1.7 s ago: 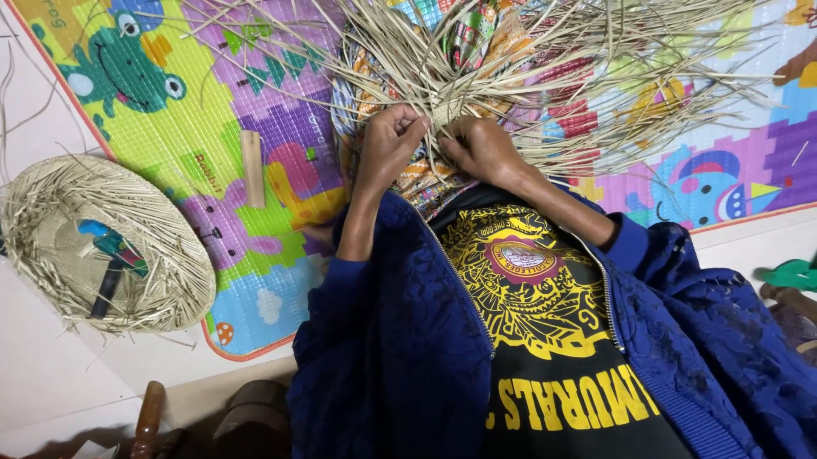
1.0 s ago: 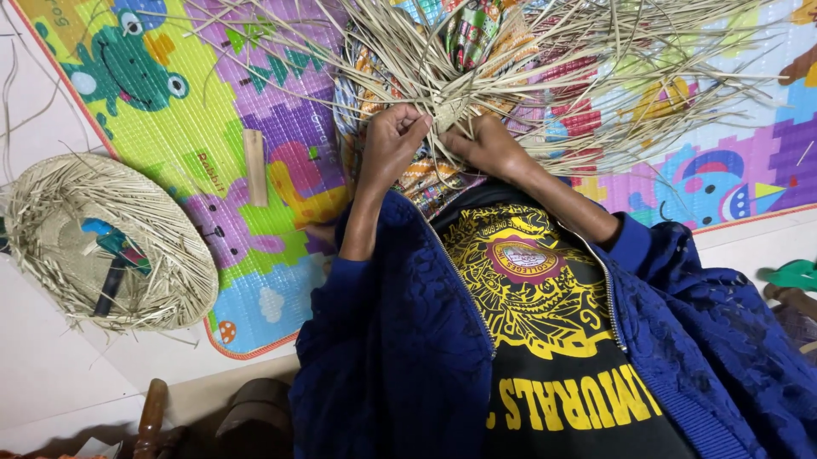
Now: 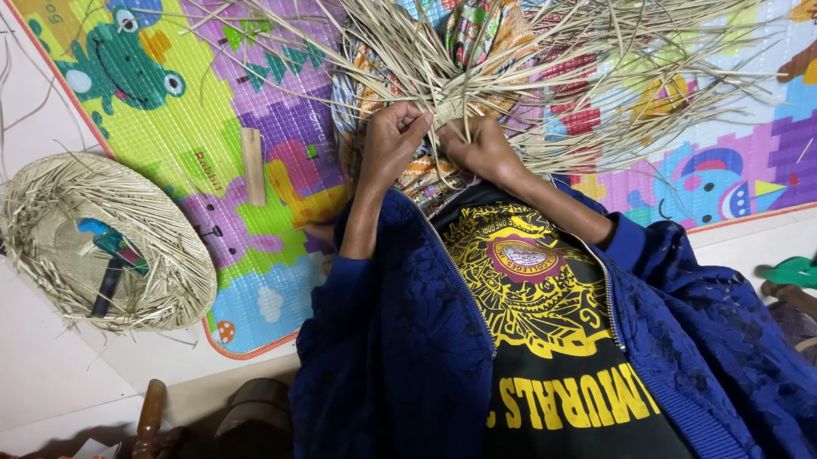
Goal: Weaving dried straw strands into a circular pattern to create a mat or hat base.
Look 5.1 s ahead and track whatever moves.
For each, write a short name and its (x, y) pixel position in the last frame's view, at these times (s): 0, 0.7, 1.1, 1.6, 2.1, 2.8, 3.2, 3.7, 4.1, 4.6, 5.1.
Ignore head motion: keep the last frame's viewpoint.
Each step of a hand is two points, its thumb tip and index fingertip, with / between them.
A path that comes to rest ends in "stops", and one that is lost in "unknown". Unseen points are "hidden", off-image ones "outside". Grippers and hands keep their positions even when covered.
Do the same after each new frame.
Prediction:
left hand: (431, 119)/(431, 127) (431, 119)/(431, 126) (439, 123)/(428, 134) (431, 122)/(422, 129) (429, 121)/(426, 119) (421, 117)/(425, 118) (427, 124)/(418, 146) (432, 121)/(425, 137) (426, 124)/(426, 133) (431, 131)/(433, 129) (437, 129)/(429, 113)
right hand: (446, 142)/(445, 144) (432, 136)/(438, 133) (430, 116)/(435, 119) (446, 118)/(445, 109) (448, 122)/(439, 111) (428, 140)/(432, 131) (440, 118)/(444, 99) (436, 122)/(436, 114) (445, 122)/(442, 114) (442, 155)/(449, 157) (441, 116)/(441, 107)

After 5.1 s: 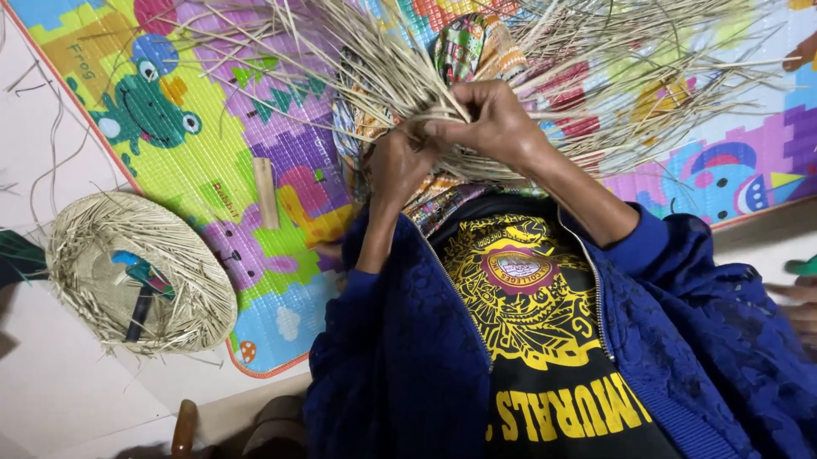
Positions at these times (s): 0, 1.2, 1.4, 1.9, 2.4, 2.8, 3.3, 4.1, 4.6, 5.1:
partly woven straw piece with long loose strands: (439, 125) (446, 126) (443, 125) (452, 120) (470, 125) (439, 125) (458, 111) (437, 139) (435, 135) (449, 134)
left hand: (439, 138)/(430, 124) (426, 140)/(428, 146) (426, 136)/(426, 140) (438, 126)/(424, 157) (426, 138)/(420, 144) (414, 135)/(407, 151) (444, 128)/(430, 130) (304, 55)/(296, 47) (422, 175)/(413, 149) (437, 138)/(431, 158)
right hand: (438, 127)/(437, 119) (452, 155)/(457, 152) (453, 136)/(449, 136) (456, 159)/(453, 142) (507, 171)/(496, 171) outside (437, 185)/(461, 134) (458, 171)/(455, 168) (448, 166)/(456, 168) (451, 169)/(459, 170)

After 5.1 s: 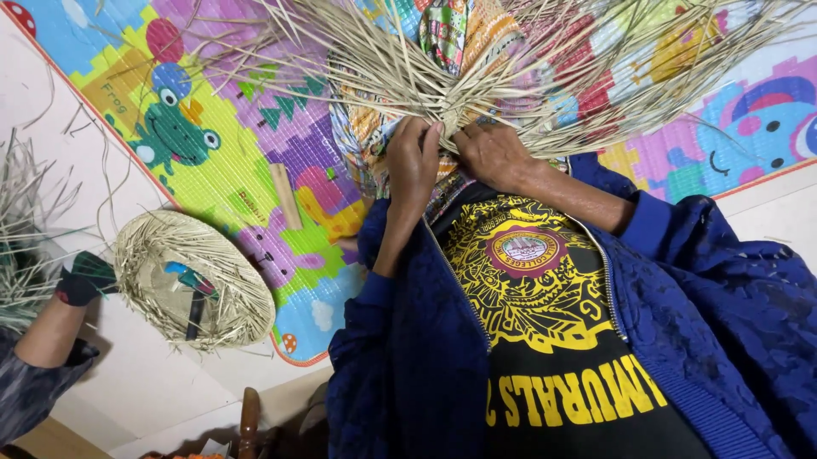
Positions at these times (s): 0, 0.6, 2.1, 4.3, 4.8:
partly woven straw piece with long loose strands: (449, 113) (442, 115) (425, 109) (432, 113) (435, 110)
left hand: (433, 120)/(431, 141) (424, 119)/(416, 120) (421, 108)/(418, 123) (424, 111)/(421, 134) (426, 112)/(424, 137)
right hand: (459, 149)/(468, 149) (510, 172)/(502, 139) (435, 116)/(422, 97) outside (459, 113)/(461, 113)

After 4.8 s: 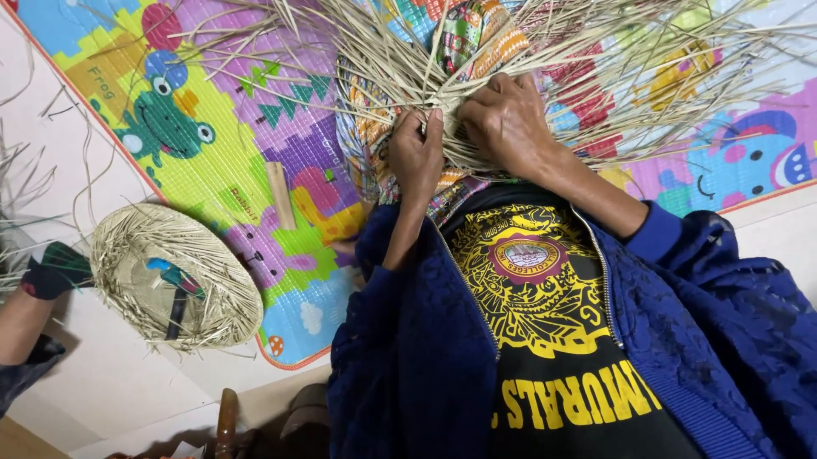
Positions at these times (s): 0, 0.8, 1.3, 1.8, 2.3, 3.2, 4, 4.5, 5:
left hand: (436, 114)/(432, 138) (447, 117)/(442, 136) (443, 121)/(439, 137) (440, 121)/(438, 141) (441, 119)/(441, 137) (446, 121)/(443, 138) (422, 117)/(420, 134) (420, 120)/(419, 132) (437, 114)/(431, 130)
right hand: (469, 117)/(470, 117) (550, 77)/(538, 87) (806, 52)/(807, 52) (478, 110)/(476, 112) (457, 123)/(457, 122) (473, 110)/(484, 115) (713, 29)/(710, 20) outside outside/(737, 11)

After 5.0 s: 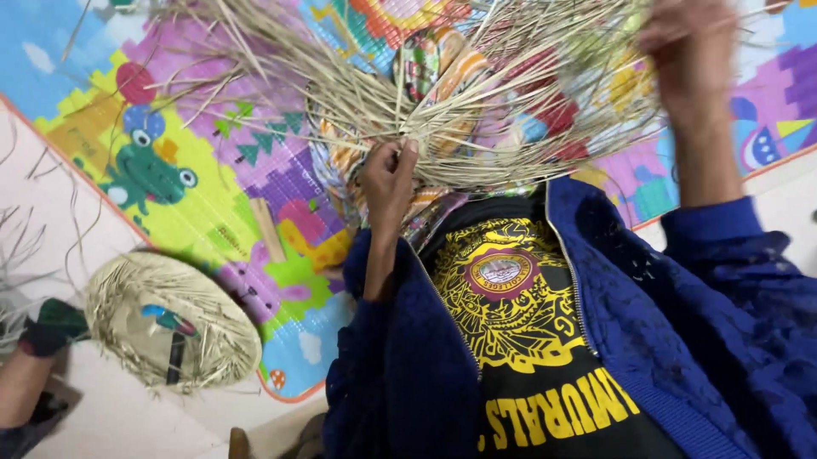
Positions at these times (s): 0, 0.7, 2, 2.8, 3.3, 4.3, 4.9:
partly woven straw piece with long loose strands: (416, 133) (419, 139) (416, 145) (433, 142) (426, 145) (409, 143) (414, 150)
left hand: (410, 146)/(406, 160) (409, 152)/(411, 159) (420, 167)/(415, 178) (417, 157)/(416, 164) (410, 161)/(409, 163) (403, 171)/(394, 173) (395, 167)/(394, 169)
right hand: (693, 7)/(684, 20) (433, 133)/(434, 130) (435, 135)/(434, 131) (397, 230)/(406, 225) (386, 243)/(384, 248) (416, 148)/(411, 146) (419, 176)/(434, 169)

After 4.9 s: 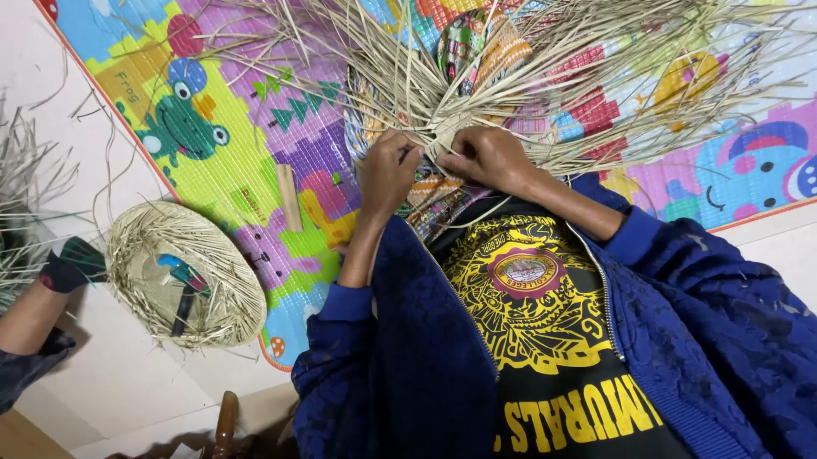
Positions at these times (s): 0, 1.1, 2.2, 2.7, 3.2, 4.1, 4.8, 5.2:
partly woven straw piece with long loose strands: (443, 134) (428, 112) (430, 113) (436, 111) (435, 111) (425, 109) (435, 113) (437, 111)
left hand: (421, 148)/(420, 150) (421, 136)/(422, 139) (421, 140)/(427, 133) (421, 132)/(421, 130) (421, 133)/(424, 130) (417, 139)/(413, 142) (422, 137)/(425, 134) (423, 134)/(424, 133)
right hand: (445, 161)/(460, 156) (423, 126)/(423, 116) (438, 145)/(445, 148) (454, 146)/(453, 149) (444, 147)/(444, 144) (420, 121)/(420, 125) (436, 147)/(436, 150) (437, 144)/(438, 144)

